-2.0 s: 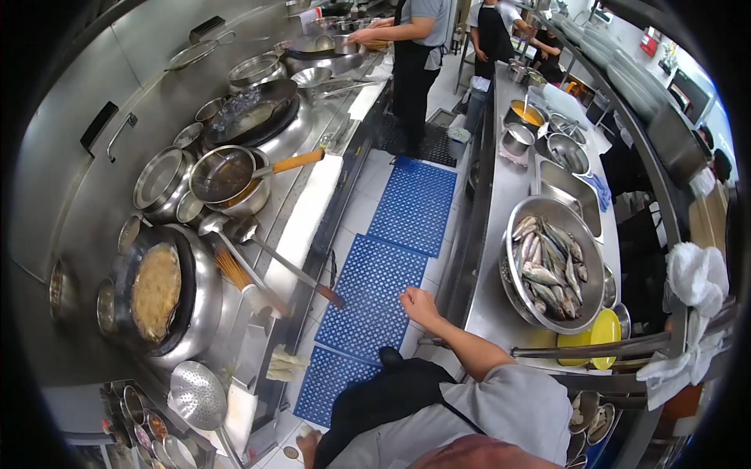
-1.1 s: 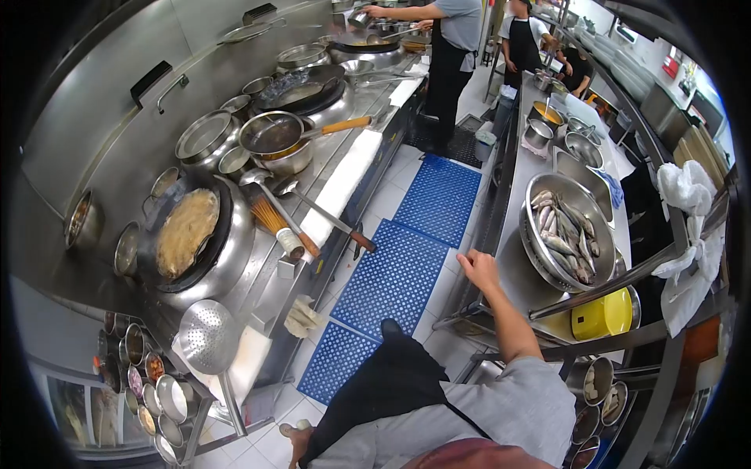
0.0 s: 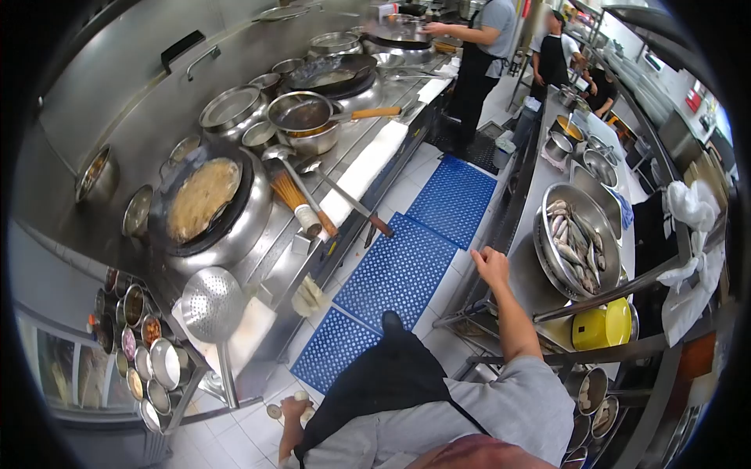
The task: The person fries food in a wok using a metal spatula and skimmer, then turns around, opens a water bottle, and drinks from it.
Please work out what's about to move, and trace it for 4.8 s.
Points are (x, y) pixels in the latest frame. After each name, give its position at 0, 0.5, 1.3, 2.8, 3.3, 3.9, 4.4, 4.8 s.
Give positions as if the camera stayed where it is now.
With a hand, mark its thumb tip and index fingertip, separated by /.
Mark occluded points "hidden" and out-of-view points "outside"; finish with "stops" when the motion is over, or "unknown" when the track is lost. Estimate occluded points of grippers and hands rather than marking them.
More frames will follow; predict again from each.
small folded cream cloth: (304, 405) (307, 384) (310, 391) (303, 388) (307, 385) (313, 392) (314, 393) (312, 387)
left hand: (311, 402)/(297, 402) (314, 386)/(303, 383) (320, 393)/(308, 394) (314, 392)/(303, 388) (316, 391)/(303, 384) (321, 392)/(310, 394) (320, 393)/(316, 392) (320, 385)/(313, 388)
right hand: (473, 251)/(484, 260) (471, 251)/(483, 260) (473, 253)/(484, 260) (475, 252)/(484, 261) (477, 253)/(484, 257) (479, 246)/(486, 257) (483, 252)/(483, 252) (383, 217)/(391, 209)

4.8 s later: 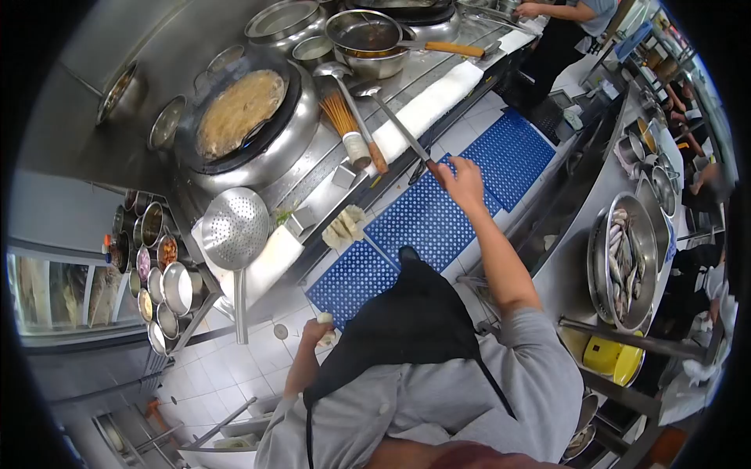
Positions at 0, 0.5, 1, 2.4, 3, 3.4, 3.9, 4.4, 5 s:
long metal spatula with wooden grip: (402, 129) (414, 125) (293, 84) (282, 86) (290, 78) (274, 50) (229, 111) (246, 102) (272, 106)
small folded cream cloth: (325, 325) (334, 286) (325, 305) (334, 340) (329, 324) (331, 333) (337, 340) (332, 334) (332, 325)
left hand: (333, 325)/(325, 326) (342, 284)/(336, 286) (332, 302)/(324, 307) (339, 333)/(336, 338) (334, 318)/(333, 324) (338, 329)/(334, 331) (343, 336)/(341, 340) (338, 329)/(336, 334) (338, 321)/(334, 324)
right hand: (443, 167)/(452, 159) (434, 172)/(436, 157) (353, 85)/(342, 71) (312, 90)/(298, 84) (314, 66)/(307, 66) (311, 46)/(300, 42) (244, 113)/(242, 110) (282, 100)/(267, 94) (307, 91)/(300, 82)

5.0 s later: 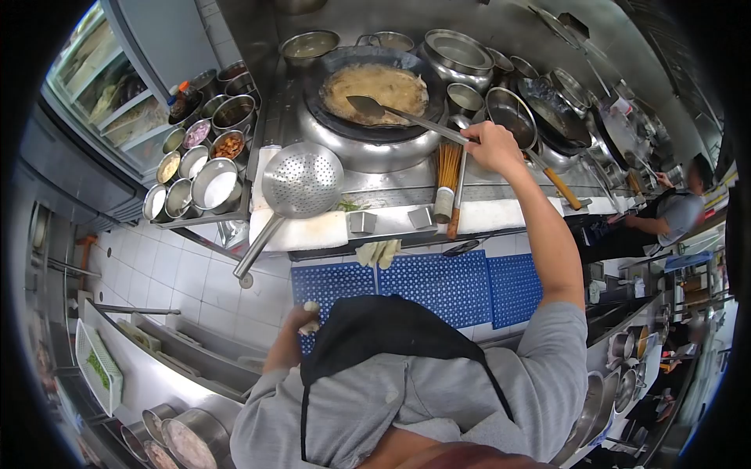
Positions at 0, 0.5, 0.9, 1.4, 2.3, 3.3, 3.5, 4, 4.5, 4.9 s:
long metal spatula with wooden grip: (417, 120) (462, 94) (460, 96) (411, 110) (434, 118) (426, 106) (403, 93) (375, 93) (384, 104) (435, 112)
small folded cream cloth: (310, 315) (311, 314) (316, 316) (306, 336) (308, 314) (311, 317) (312, 315) (310, 335) (308, 319) (308, 324)
left hand: (318, 316)/(311, 316) (320, 315)/(312, 314) (324, 317)/(317, 316) (314, 337)/(306, 339) (317, 317)/(309, 319) (319, 316)/(311, 321) (319, 317)/(310, 318) (317, 333)/(309, 338) (316, 318)/(307, 319) (316, 323)/(310, 324)
right hand: (470, 146)/(467, 133) (493, 112)/(491, 103) (492, 85)/(494, 94) (443, 129)/(440, 126) (461, 139)/(460, 131) (458, 125)/(457, 120) (439, 103)/(438, 98) (427, 116)/(415, 96) (433, 126)/(434, 111) (486, 134)/(482, 119)

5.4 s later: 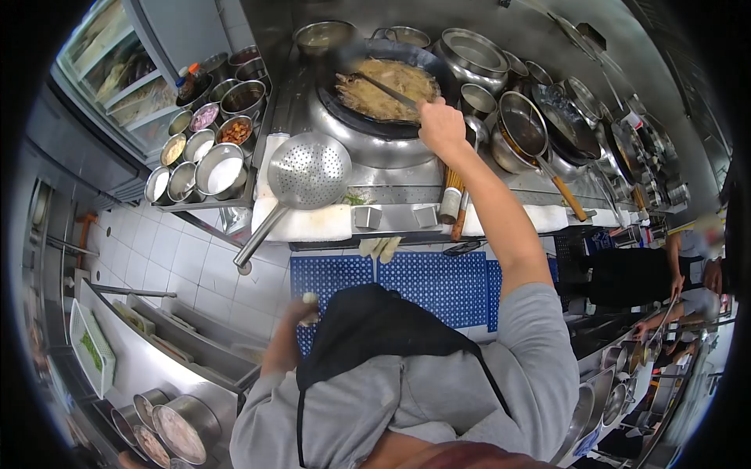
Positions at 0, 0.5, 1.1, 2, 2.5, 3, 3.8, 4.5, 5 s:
long metal spatula with wooden grip: (393, 94) (434, 102) (407, 80) (470, 120) (472, 105) (438, 96) (447, 118) (395, 94) (460, 124)
small folded cream cloth: (310, 306) (301, 316) (307, 313) (315, 290) (300, 324) (307, 316) (310, 303) (303, 320) (308, 308)
left hand: (317, 306)/(311, 308) (309, 317)/(302, 315) (315, 313)/(309, 312) (323, 294)/(313, 289) (308, 326)/(301, 326) (316, 316)/(307, 317) (312, 310)/(312, 307) (309, 327)/(304, 322) (314, 312)/(310, 313)
right hand: (430, 123)/(426, 112) (500, 149)/(485, 125) (431, 96)/(432, 91) (525, 144)/(520, 135) (521, 126)/(517, 119) (461, 129)/(460, 116) (498, 163)/(496, 144) (431, 124)/(430, 112) (517, 177)/(510, 157)

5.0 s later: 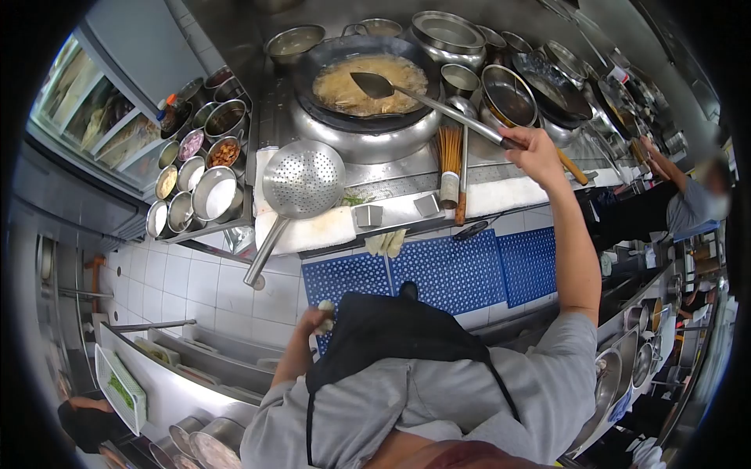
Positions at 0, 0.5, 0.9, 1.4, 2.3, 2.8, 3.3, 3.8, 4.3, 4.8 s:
long metal spatula with wooden grip: (444, 108) (451, 98) (493, 151) (507, 190) (476, 193) stops
small folded cream cloth: (325, 314) (348, 293) (351, 289) (405, 210) (386, 205) (405, 205) (416, 211) stops
left hand: (332, 316)/(328, 318) (355, 297)/(352, 294) (363, 289)/(360, 288) (420, 221)/(406, 200) (407, 215)/(401, 197) (409, 222)/(412, 198) (430, 221)/(437, 193) (524, 322)/(520, 315) (458, 331)/(462, 328) (510, 352)/(505, 351)
right hand: (510, 153)/(500, 132) (492, 149)/(489, 129) (498, 209)/(506, 193) (512, 248)/(517, 232) (431, 232)/(435, 218) (458, 326)/(463, 326) (531, 362)/(528, 368) (532, 310)/(536, 297) (535, 362)/(542, 359) (525, 362)/(536, 368)

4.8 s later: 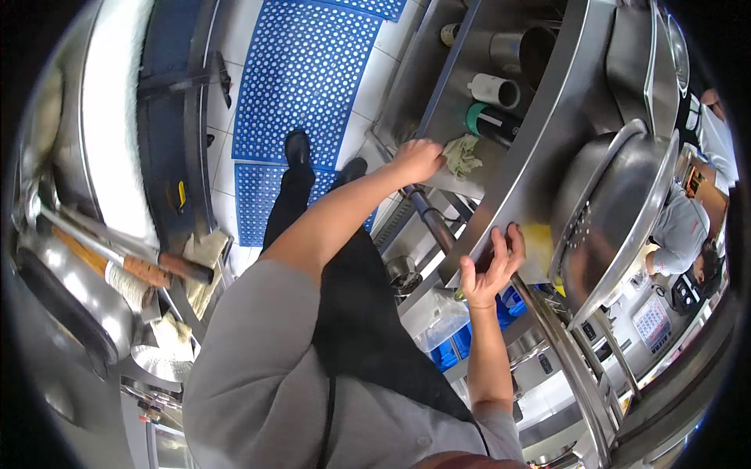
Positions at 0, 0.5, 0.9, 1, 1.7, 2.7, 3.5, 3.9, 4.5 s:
black water bottle with green base: (493, 123) (493, 123) (493, 123) (493, 123) (356, 136) (407, 168) (421, 421) (430, 437) (430, 461)
left hand: (444, 156)/(436, 156) (479, 97)/(498, 72) (490, 103)/(505, 76) (487, 101)/(502, 73) (498, 165)/(512, 137) (421, 215)/(418, 160) outside/(456, 461) outside outside
right hand: (461, 256)/(495, 229) (458, 259)/(495, 230) (458, 260)/(495, 231) (458, 260)/(494, 231) (461, 261)/(489, 235) (480, 275)/(512, 252) (396, 449)/(463, 433) (405, 447)/(462, 442) (412, 466)/(446, 468)

